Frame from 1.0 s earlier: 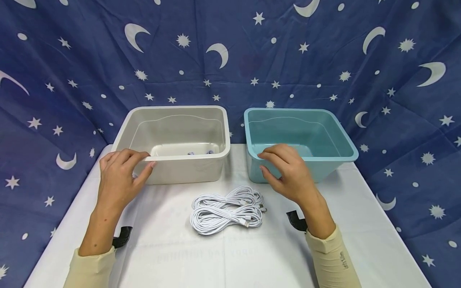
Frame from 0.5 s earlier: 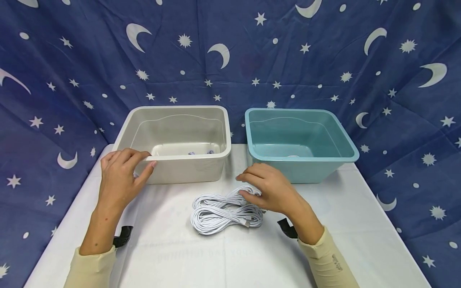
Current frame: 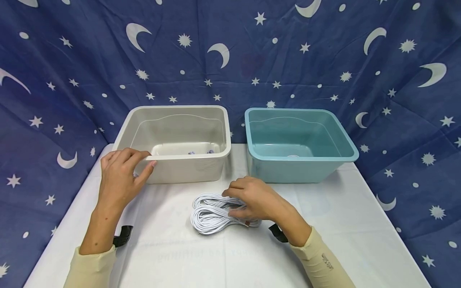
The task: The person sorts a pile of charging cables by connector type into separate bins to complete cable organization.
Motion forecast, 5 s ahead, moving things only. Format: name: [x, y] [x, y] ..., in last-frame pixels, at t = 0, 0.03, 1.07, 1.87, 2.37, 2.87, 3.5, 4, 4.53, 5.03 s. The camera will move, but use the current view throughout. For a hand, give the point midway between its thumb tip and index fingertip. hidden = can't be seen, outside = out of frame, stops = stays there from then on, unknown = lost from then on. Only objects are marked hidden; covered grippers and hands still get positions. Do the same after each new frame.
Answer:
coiled white charging cable: [225, 214] [225, 214] [227, 214] [227, 214] [227, 213] [229, 209] [239, 194] [251, 179] [266, 162] [285, 150]
right hand: [226, 205] [226, 206] [226, 216] [228, 214] [228, 211] [230, 206] [239, 188] [251, 176] [267, 161] [285, 149]

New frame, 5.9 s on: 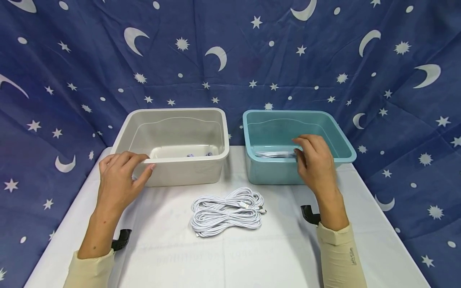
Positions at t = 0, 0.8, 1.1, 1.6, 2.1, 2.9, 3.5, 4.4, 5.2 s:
coiled white charging cable: [227, 202] [227, 202] [227, 202] [227, 202] [227, 202] [224, 202] [225, 202] [225, 199] [233, 185]
right hand: [295, 145] [276, 153] [265, 159] [244, 174] [226, 189] [222, 199] [223, 202] [224, 199] [234, 184]

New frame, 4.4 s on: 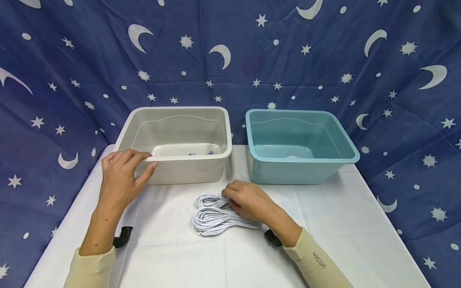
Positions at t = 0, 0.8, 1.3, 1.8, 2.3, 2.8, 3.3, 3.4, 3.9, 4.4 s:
coiled white charging cable: [228, 198] [236, 184] [251, 169] [268, 157] [283, 148] [291, 145] hidden hidden hidden hidden
right hand: [226, 198] [237, 183] [253, 169] [271, 155] [285, 147] [293, 144] [287, 147] [285, 148] [273, 157] [252, 173]

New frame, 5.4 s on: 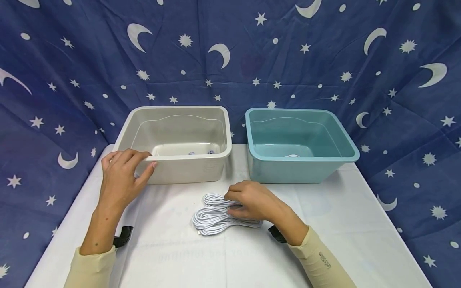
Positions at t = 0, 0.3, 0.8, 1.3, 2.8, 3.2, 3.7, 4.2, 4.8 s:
coiled white charging cable: [227, 214] [227, 214] [228, 214] [228, 214] [235, 195] [240, 189] [251, 174] [267, 159] [286, 148]
right hand: [227, 207] [227, 212] [228, 215] [227, 215] [232, 194] [238, 188] [249, 175] [267, 158] [286, 147]

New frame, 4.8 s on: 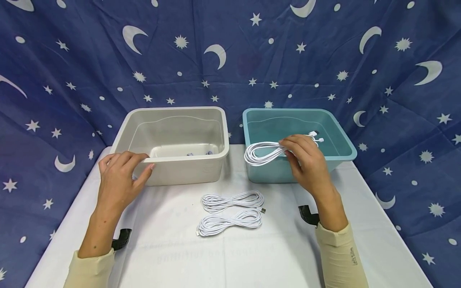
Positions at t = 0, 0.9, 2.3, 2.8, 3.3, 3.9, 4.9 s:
right hand: [283, 146] [287, 146] [246, 173] [231, 187] [226, 194] [227, 197] [227, 202]

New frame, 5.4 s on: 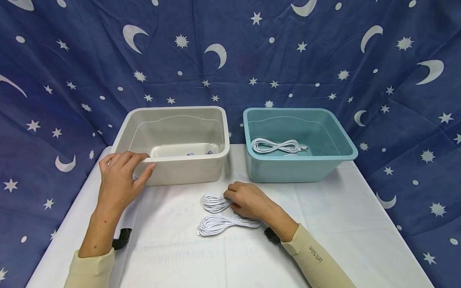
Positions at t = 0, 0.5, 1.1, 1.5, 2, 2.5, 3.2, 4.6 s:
coiled white charging cable: [232, 201] [232, 199] [232, 195] [233, 193] [236, 189] [241, 182] [251, 170] [291, 147]
right hand: [228, 201] [228, 198] [226, 195] [226, 193] [229, 190] [235, 183] [244, 172] [284, 145]

